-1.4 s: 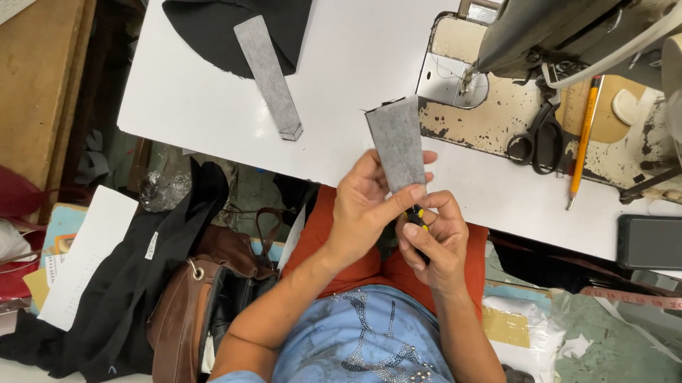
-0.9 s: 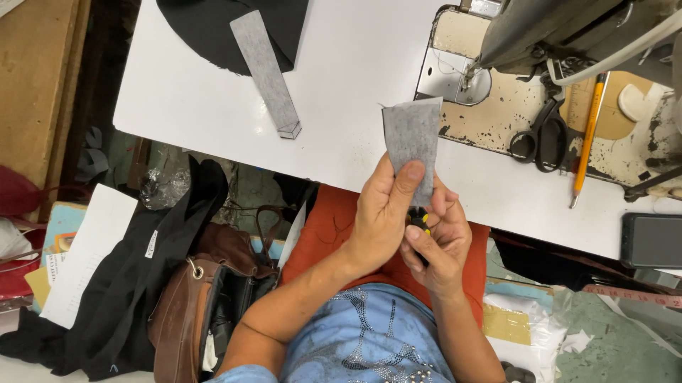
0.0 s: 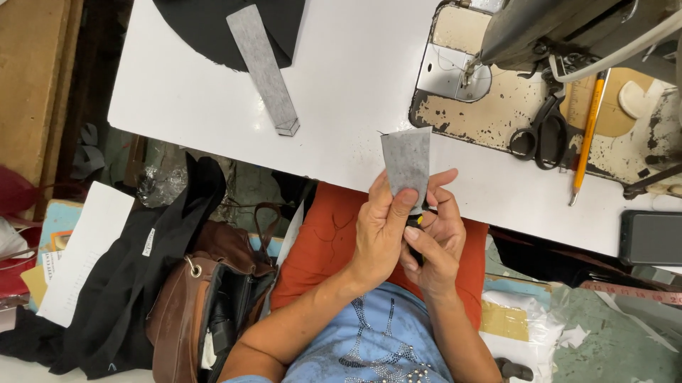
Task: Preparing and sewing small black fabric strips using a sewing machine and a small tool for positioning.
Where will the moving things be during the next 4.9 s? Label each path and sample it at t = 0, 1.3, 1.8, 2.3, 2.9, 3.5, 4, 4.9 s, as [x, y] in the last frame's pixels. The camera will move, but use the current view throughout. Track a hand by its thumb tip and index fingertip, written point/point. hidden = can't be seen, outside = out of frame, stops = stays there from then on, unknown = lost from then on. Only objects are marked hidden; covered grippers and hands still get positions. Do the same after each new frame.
black fabric strip with grey interfacing: [407, 167] [379, 130] [373, 131] [375, 134] [339, 103] [356, 107] [360, 106] [394, 145]
yellow and black screwdriver: [416, 222] hidden hidden hidden hidden [637, 143] stops
left hand: [418, 188]/[440, 200] [381, 136]/[377, 142] [374, 134]/[379, 128] [376, 137]/[381, 131] [326, 95]/[344, 89] [347, 98]/[362, 90] [350, 100]/[366, 92] [431, 170]/[412, 146]
right hand: [411, 233]/[424, 202] [617, 148]/[600, 136] [609, 114]/[609, 132] [586, 117]/[585, 129] [615, 124]/[619, 127] [447, 243]/[434, 215] [440, 231]/[426, 200] [421, 215]/[422, 196]

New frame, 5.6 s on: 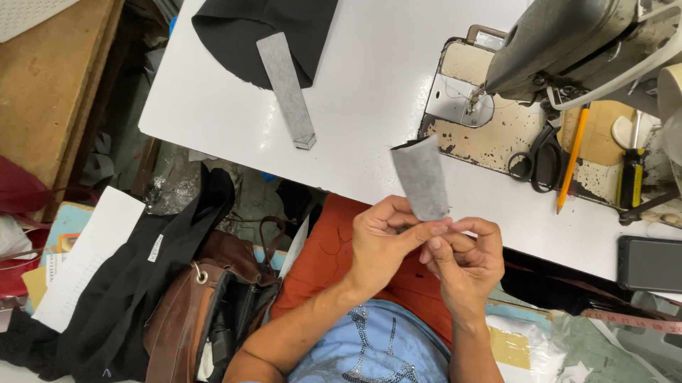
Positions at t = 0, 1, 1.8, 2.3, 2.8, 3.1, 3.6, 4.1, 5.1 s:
black fabric strip with grey interfacing: [422, 179] [417, 191] [433, 216] [427, 222] [425, 228] [426, 222] [416, 214] [423, 218] [432, 222]
left hand: [442, 227]/[429, 216] [448, 190]/[447, 223] [437, 226]/[441, 183] [425, 210]/[428, 196] [421, 211]/[423, 204] [415, 209]/[417, 186] [405, 195]/[403, 191] [412, 205]/[407, 199] [425, 203]/[425, 201]
right hand: [436, 238]/[456, 235] [436, 246]/[440, 249] [441, 246]/[447, 249] [435, 246]/[442, 244] [431, 250]/[431, 246] [438, 250]/[435, 249] [426, 252]/[424, 251] [427, 243]/[428, 249] [435, 241]/[440, 241]

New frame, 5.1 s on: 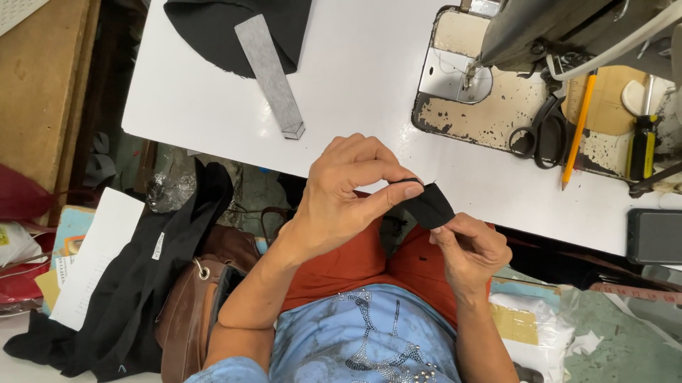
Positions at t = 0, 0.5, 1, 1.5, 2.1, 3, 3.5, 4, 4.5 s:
black fabric strip with grey interfacing: [428, 204] [370, 113] [419, 136] [457, 176] [434, 189] [430, 179] [422, 186] [426, 194] [423, 200]
thin metal rod: hidden [538, 145] [607, 94] [617, 134] stops
left hand: [417, 186]/[417, 184] [347, 109]/[344, 101] [389, 132]/[386, 126] [430, 170]/[421, 158] [410, 175]/[405, 169] [428, 190]/[401, 138] [443, 199]/[445, 173] [428, 194]/[430, 176] [391, 192]/[385, 180]
right hand: [434, 223]/[439, 223] [539, 187]/[541, 182] [593, 110]/[601, 95] [424, 186]/[439, 153] [448, 194]/[453, 179] [446, 192]/[433, 180] [444, 187]/[450, 179] [454, 194]/[460, 187] [471, 208]/[480, 199]

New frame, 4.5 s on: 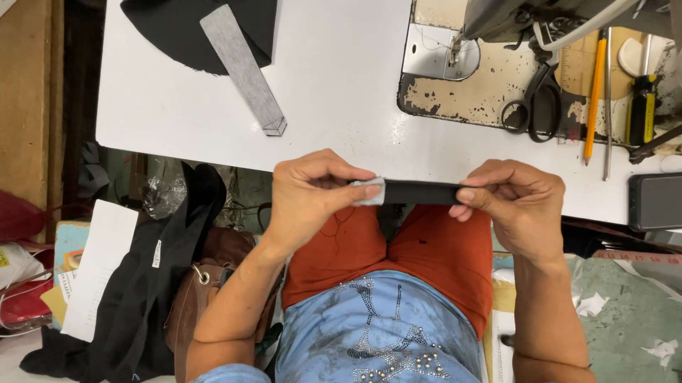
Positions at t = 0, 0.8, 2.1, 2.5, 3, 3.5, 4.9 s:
black fabric strip with grey interfacing: [410, 193] [407, 194] [419, 178] [436, 130] [369, 117] [372, 126] [392, 159]
left hand: [376, 188]/[369, 176] [381, 186]/[384, 186] [372, 180]/[376, 164] [353, 158]/[336, 94] [416, 206]/[417, 145] [372, 102]/[327, 75] [392, 133]/[372, 123]
right hand: [461, 195]/[469, 185] [454, 195]/[454, 185] [492, 185]/[496, 173] [504, 162]/[509, 161] [395, 193]/[390, 174] [387, 198]/[384, 174] [428, 113]/[422, 77]

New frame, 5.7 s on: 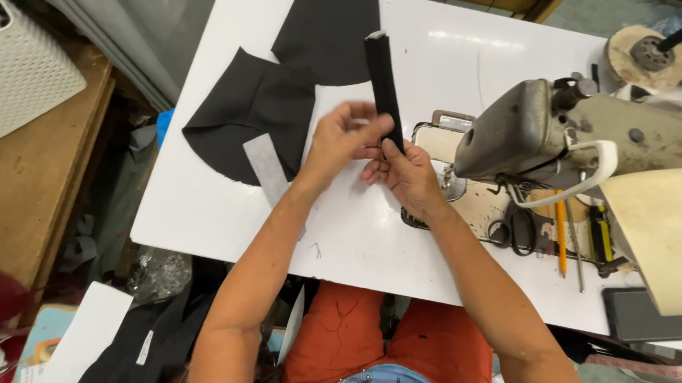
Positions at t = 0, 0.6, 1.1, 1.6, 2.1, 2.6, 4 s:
black fabric strip with grey interfacing: [385, 94] [385, 107] [365, 118] [354, 133] [347, 125] [342, 137] [398, 197]
left hand: [383, 116]/[372, 101] [398, 130]/[389, 122] [378, 113]/[371, 113] [360, 107]/[349, 109] [342, 97]/[337, 97] [330, 92]/[316, 79] [392, 172]/[379, 142]
right hand: [384, 145]/[366, 146] [387, 149]/[375, 148] [374, 161]/[361, 164] [362, 169]/[356, 171] [364, 169]/[359, 168] [371, 180]/[375, 152] [392, 266]/[396, 241]

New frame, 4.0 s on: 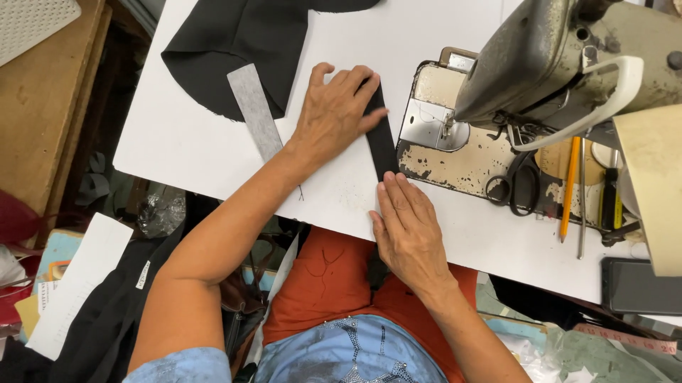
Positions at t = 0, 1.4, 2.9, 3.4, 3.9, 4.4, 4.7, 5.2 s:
black fabric strip with grey interfacing: [380, 133] [384, 110] stops
black fabric strip with grey interfacing: [259, 119] [317, 189] [377, 262] [375, 258] [384, 246] [379, 252] [381, 251] [380, 239]
left hand: [387, 114]/[374, 77] [357, 237]/[360, 232] [387, 247]/[388, 237] [382, 249]/[383, 238] [382, 250]/[381, 240] [381, 245]/[380, 235] [379, 245]/[379, 237] [376, 247]/[374, 237]
right hand: [373, 211]/[379, 185] [366, 251]/[378, 226] [395, 246]/[417, 227] [390, 248]/[396, 237] [393, 243]/[400, 232] [389, 240]/[397, 231] [389, 236]/[389, 233] [385, 239]/[390, 231]

